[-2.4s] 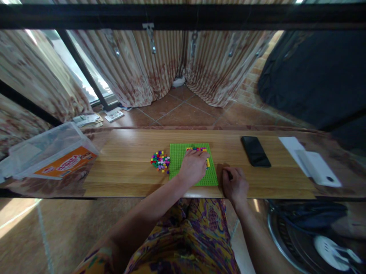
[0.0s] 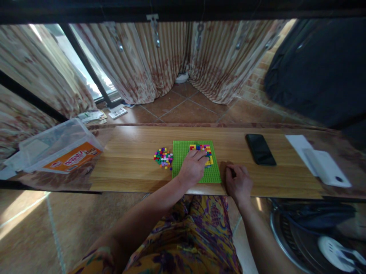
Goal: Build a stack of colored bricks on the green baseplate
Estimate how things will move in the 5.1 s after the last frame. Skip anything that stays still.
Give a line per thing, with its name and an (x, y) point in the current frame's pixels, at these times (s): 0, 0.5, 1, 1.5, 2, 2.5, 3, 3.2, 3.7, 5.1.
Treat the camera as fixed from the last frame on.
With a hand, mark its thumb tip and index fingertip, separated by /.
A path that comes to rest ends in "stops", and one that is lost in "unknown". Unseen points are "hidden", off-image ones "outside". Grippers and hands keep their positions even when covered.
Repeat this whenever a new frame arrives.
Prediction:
small green brick: hidden hidden hidden hidden hidden hidden hidden (170, 169) (180, 171) (210, 162)
left hand: (205, 162)/(210, 162) (201, 163)/(205, 158) (202, 165)/(206, 160) (202, 166)/(208, 159) (198, 171)/(205, 159) (139, 166)/(137, 158) (145, 149)/(145, 144) (146, 144)/(146, 139) stops
right hand: (228, 169)/(226, 167) (228, 169)/(226, 167) (228, 169)/(226, 167) (228, 169)/(226, 167) (228, 169)/(226, 167) (231, 166)/(230, 165) (171, 170)/(171, 168) (170, 169)/(170, 169) (182, 172)/(179, 171) (210, 162)/(210, 161)

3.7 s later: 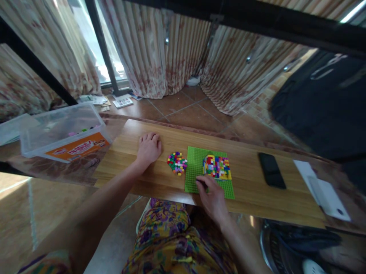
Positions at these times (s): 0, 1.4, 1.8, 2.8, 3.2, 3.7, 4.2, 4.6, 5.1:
green baseplate with colored brick stack: (209, 172) (209, 172) (209, 172) (209, 172) (208, 170) (213, 168) (215, 167) (211, 168) (200, 169)
small green brick: (197, 180) (227, 176) (226, 176) hidden hidden hidden hidden hidden hidden
right hand: (199, 182)/(195, 180) (229, 176)/(227, 174) (229, 177)/(226, 175) (227, 175)/(227, 173) (228, 175)/(230, 172) (234, 166)/(234, 160) (236, 163)/(230, 157) (230, 161)/(225, 156) (216, 163)/(212, 158)

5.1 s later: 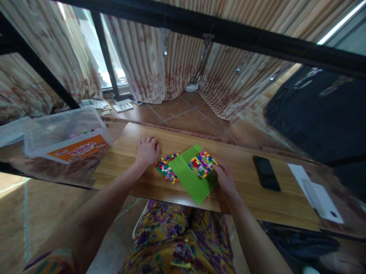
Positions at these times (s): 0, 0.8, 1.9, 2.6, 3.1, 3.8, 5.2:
small yellow brick: hidden hidden (173, 186) (173, 186) (173, 186) (173, 186) (216, 162)
right hand: (212, 165)/(208, 161) (171, 181)/(171, 180) (222, 169)/(220, 168) (215, 165)/(215, 164) (214, 165)/(216, 166) (213, 169)/(215, 166) (218, 166)/(214, 164)

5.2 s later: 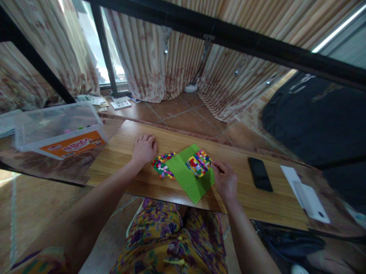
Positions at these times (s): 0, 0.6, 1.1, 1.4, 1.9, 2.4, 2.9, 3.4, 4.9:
right hand: (214, 166)/(210, 164) (212, 165)/(207, 165) (213, 164)/(208, 157) (212, 163)/(209, 154) (212, 164)/(211, 156) (213, 163)/(210, 154) (211, 164)/(210, 155) (210, 163)/(210, 156) (213, 161)/(214, 157)

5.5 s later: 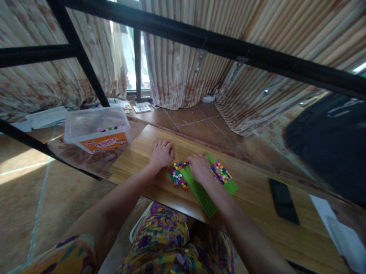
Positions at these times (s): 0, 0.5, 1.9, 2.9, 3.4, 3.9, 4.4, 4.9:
small purple brick: hidden (202, 176) (212, 200) (226, 178) (229, 179) hidden hidden hidden
left hand: (172, 150)/(173, 147) (172, 150)/(173, 147) (209, 201)/(207, 208) (198, 204)/(199, 205) stops
right hand: (190, 163)/(187, 164) (202, 178)/(199, 177) (214, 200)/(209, 198) (229, 180)/(225, 178) (231, 184)/(227, 179) (228, 185)/(223, 178) (228, 186)/(223, 178) (233, 183)/(229, 182)

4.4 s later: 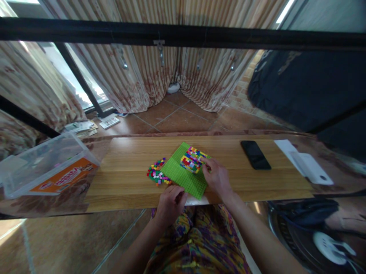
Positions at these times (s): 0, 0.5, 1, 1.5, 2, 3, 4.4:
left hand: (184, 195)/(185, 195) (184, 194)/(185, 195) (185, 195)/(185, 195) (185, 194)/(186, 195) (186, 195)/(185, 196) (179, 188)/(184, 188) (182, 190)/(186, 190)
right hand: (205, 166)/(200, 160) (207, 161)/(205, 162) (203, 161)/(202, 161) (208, 157)/(206, 158) (203, 158)/(205, 160) (183, 187)/(180, 187) (203, 162)/(202, 161)

